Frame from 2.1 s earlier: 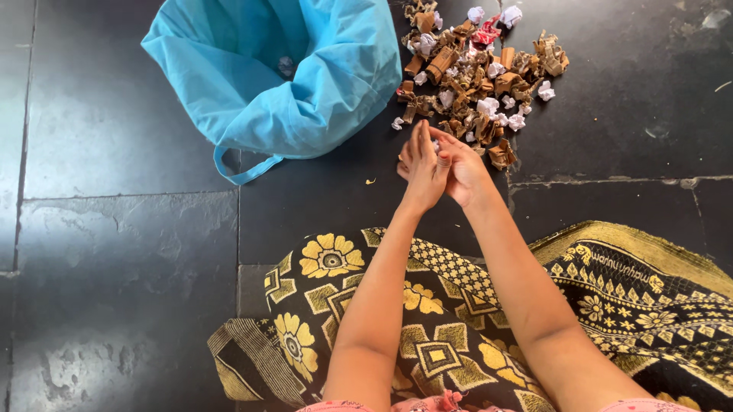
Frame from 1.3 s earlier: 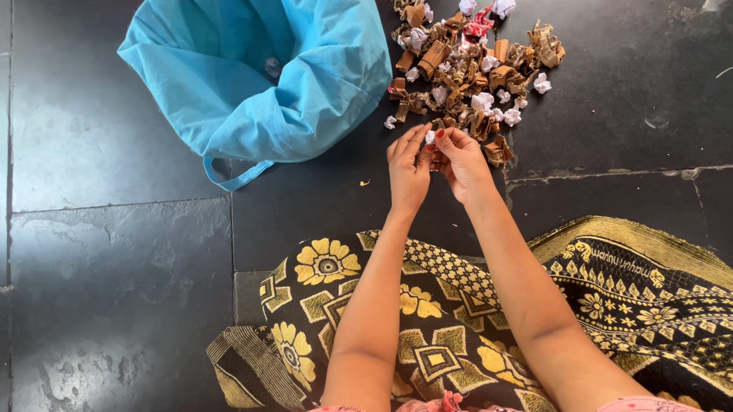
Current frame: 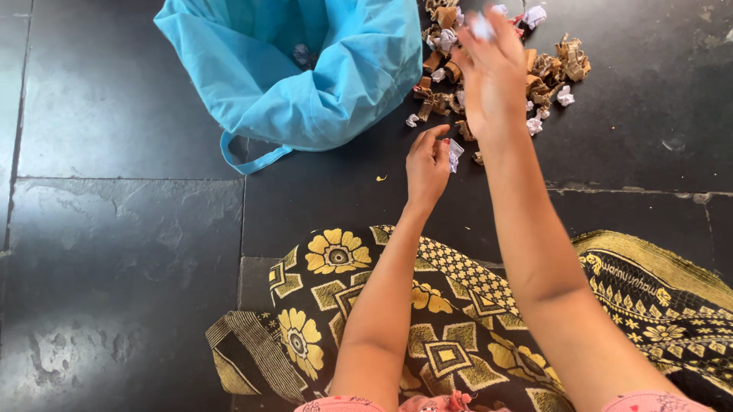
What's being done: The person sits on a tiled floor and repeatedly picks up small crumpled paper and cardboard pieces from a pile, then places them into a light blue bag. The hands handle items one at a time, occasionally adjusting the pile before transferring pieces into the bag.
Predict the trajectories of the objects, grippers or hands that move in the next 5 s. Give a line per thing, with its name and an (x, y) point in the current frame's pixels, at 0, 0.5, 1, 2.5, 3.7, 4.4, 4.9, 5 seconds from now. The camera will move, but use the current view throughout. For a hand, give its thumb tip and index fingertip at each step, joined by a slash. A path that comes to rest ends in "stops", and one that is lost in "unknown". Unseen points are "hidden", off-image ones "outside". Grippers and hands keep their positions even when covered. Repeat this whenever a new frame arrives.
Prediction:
crumpled white paper ball: (455, 148) (455, 148) (451, 143) (422, 154) (435, 134) hidden hidden hidden
left hand: (445, 139)/(446, 126) (423, 138)/(428, 130) (430, 144)/(434, 140) (416, 132)/(424, 118) (447, 131)/(452, 128) (414, 133)/(427, 135) (423, 131)/(435, 129) (423, 136)/(431, 123)
right hand: (481, 37)/(490, 8) (477, 123)/(465, 114) (465, 156)/(453, 144) (420, 155)/(419, 138) (449, 137)/(449, 140) (437, 149)/(441, 142) (435, 152)/(435, 144) (435, 153)/(435, 144)

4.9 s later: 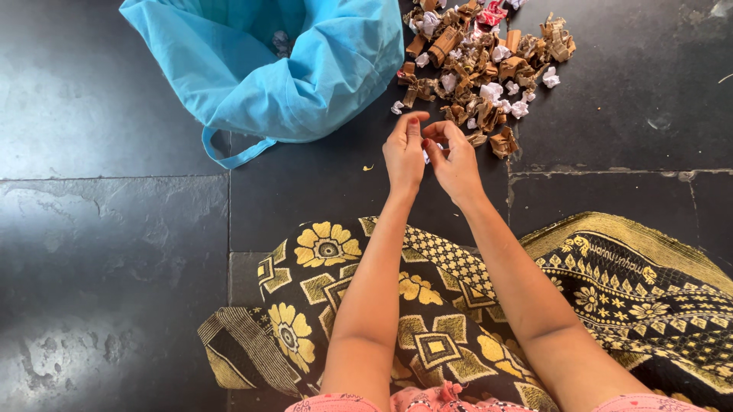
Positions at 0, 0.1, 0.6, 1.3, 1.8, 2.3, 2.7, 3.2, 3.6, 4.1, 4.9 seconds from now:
crumpled white paper ball: hidden hidden hidden (413, 138) (421, 137) (429, 137) (439, 124) (358, 85) (280, 48) stops
small brown cardboard scrap: (418, 140) (418, 140) (418, 140) (418, 140) (418, 140) (418, 140) (418, 140) (418, 140) (418, 140) (419, 131) (421, 117)
left hand: (413, 120)/(424, 117) (412, 125)/(421, 111) (413, 117)/(420, 127) (431, 119)/(424, 109) (396, 118)/(408, 116) (410, 116)/(424, 103) (412, 114)/(424, 109) (415, 123)/(417, 118) (404, 124)/(405, 117) (410, 126)/(411, 120) (422, 121)/(419, 113)
right hand: (425, 141)/(425, 133) (425, 142)/(424, 133) (425, 142)/(424, 136) (429, 137)/(427, 136) (430, 136)/(429, 126) (416, 145)/(420, 126) (442, 133)/(440, 115) (400, 13)/(405, 15) (424, 141)/(417, 127) (416, 156)/(411, 138) (427, 140)/(434, 109)

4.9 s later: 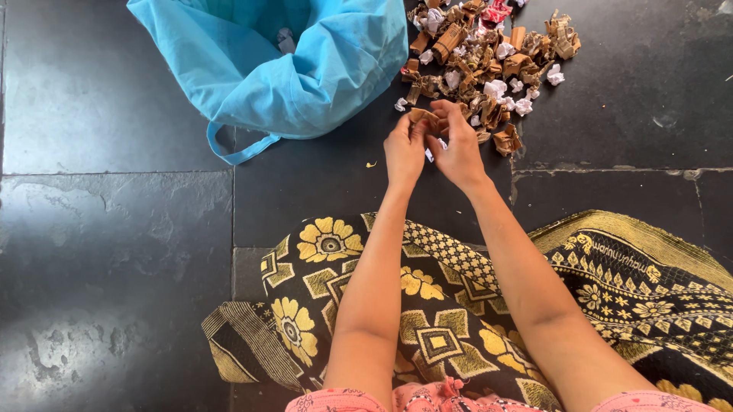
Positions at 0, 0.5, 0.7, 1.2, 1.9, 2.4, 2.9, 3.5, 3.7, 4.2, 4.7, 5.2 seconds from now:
small brown cardboard scrap: (424, 116) (430, 123) (452, 124) hidden hidden (467, 136) (454, 134) (444, 119) (450, 119) (467, 119) (378, 91) (267, 55)
left hand: (425, 120)/(422, 112) (438, 133)/(432, 136) (442, 132)/(433, 138) (434, 126)/(433, 129) (443, 131)/(441, 133) (467, 145)/(465, 126) (458, 142)/(447, 132) (438, 124)/(437, 121) (431, 119)/(429, 117) (427, 119)/(426, 117) stops
right hand: (430, 138)/(437, 107) (434, 123)/(430, 116) (460, 107)/(453, 108) (501, 95)/(485, 126) (479, 102)/(465, 120) (488, 102)/(482, 100) (467, 108)/(465, 94) (451, 111)/(448, 105) (469, 104)/(462, 109) (479, 95)/(481, 94) unknown

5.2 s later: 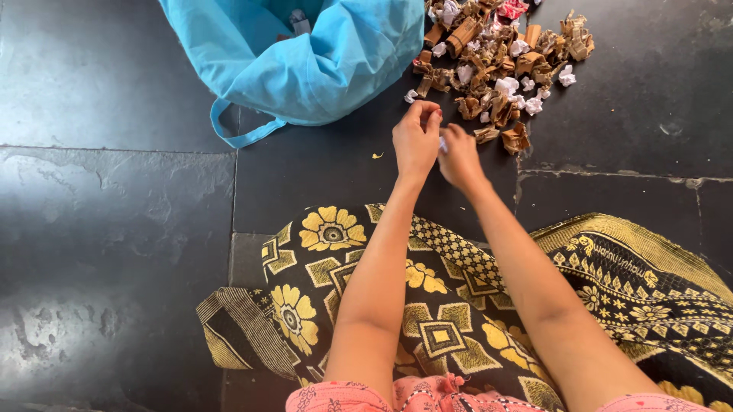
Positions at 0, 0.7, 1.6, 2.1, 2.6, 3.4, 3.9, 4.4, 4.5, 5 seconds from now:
crumpled bluish-white paper ball: (443, 144) (459, 130) (470, 138) (469, 121) (460, 113) (457, 120) (479, 121) (480, 136) (478, 131) (450, 8)
left hand: (437, 111)/(436, 108) (448, 124)/(447, 115) (445, 117)/(445, 112) (459, 123)/(454, 117) (460, 117)/(450, 111) (454, 125)/(461, 113) (450, 120)/(437, 95) (455, 131)/(450, 121) stops
right hand: (438, 148)/(438, 130) (472, 105)/(459, 129) (480, 101)/(470, 136) (486, 103)/(473, 105) (494, 112)/(465, 88) (478, 107)/(461, 97) (469, 110)/(465, 110) (488, 102)/(479, 136) (484, 104)/(477, 124) (455, 43)/(468, 3)

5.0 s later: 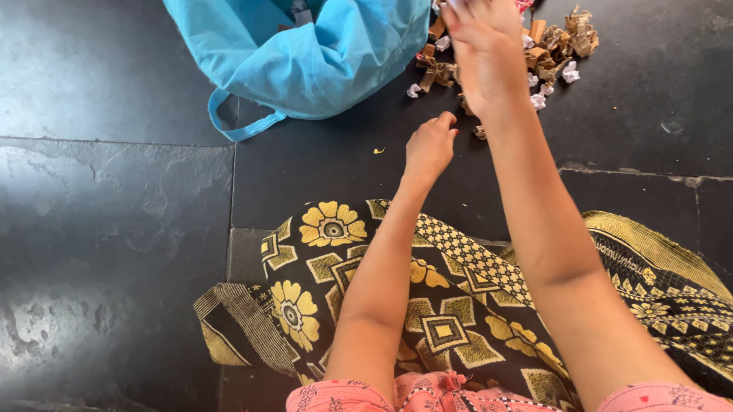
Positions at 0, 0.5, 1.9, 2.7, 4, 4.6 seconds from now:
crumpled bluish-white paper ball: (454, 3) hidden (294, 1) stops
crumpled brown cardboard piece: (480, 133) (480, 133) (459, 129) (497, 133) (466, 118) (474, 135)
left hand: (455, 130)/(451, 122) (455, 131)/(451, 123) (457, 136)/(465, 115) (456, 126)/(450, 108) (459, 134)/(461, 107) (459, 132)/(457, 122)
right hand: (460, 39)/outside (506, 102)/(497, 88) (487, 106)/(477, 102) (513, 100)/(497, 126) (472, 117)/(469, 101) (482, 116)/(480, 119)

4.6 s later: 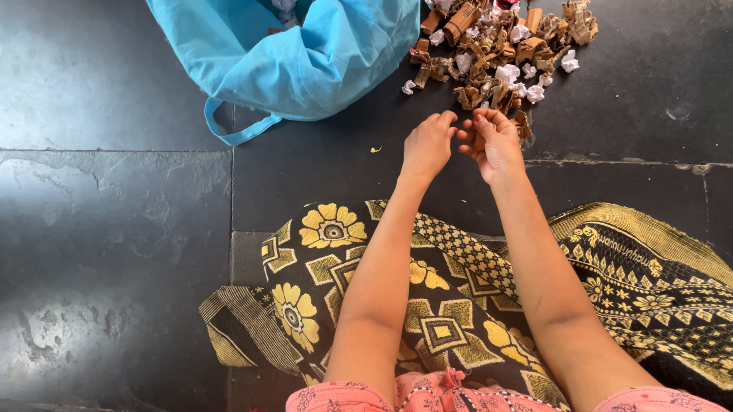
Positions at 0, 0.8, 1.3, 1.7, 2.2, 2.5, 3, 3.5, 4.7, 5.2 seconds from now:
crumpled brown cardboard piece: (471, 134) (467, 134) (462, 119) (464, 112) (505, 0) hidden hidden hidden hidden hidden
small crumpled white paper scrap: (408, 87) (408, 87) (408, 87) (408, 87) (408, 87) (408, 87) (426, 111) (442, 132) (450, 128) hidden
left hand: (456, 130)/(454, 120) (457, 132)/(454, 122) (464, 135)/(460, 107) (460, 128)/(458, 95) (434, 115)/(428, 96) (404, 104)/(390, 83) (407, 102)/(398, 86) (442, 134)/(441, 118) (449, 132)/(447, 120) (467, 144)/(459, 113)
right hand: (480, 113)/(478, 117) (470, 117)/(478, 104) (478, 114)/(480, 98) (470, 113)/(464, 110) (500, 25)/(505, 7) outside/(446, 7) (409, 115)/(405, 101) (443, 135)/(444, 130) (464, 114)/(446, 127) (476, 109)/(465, 132)

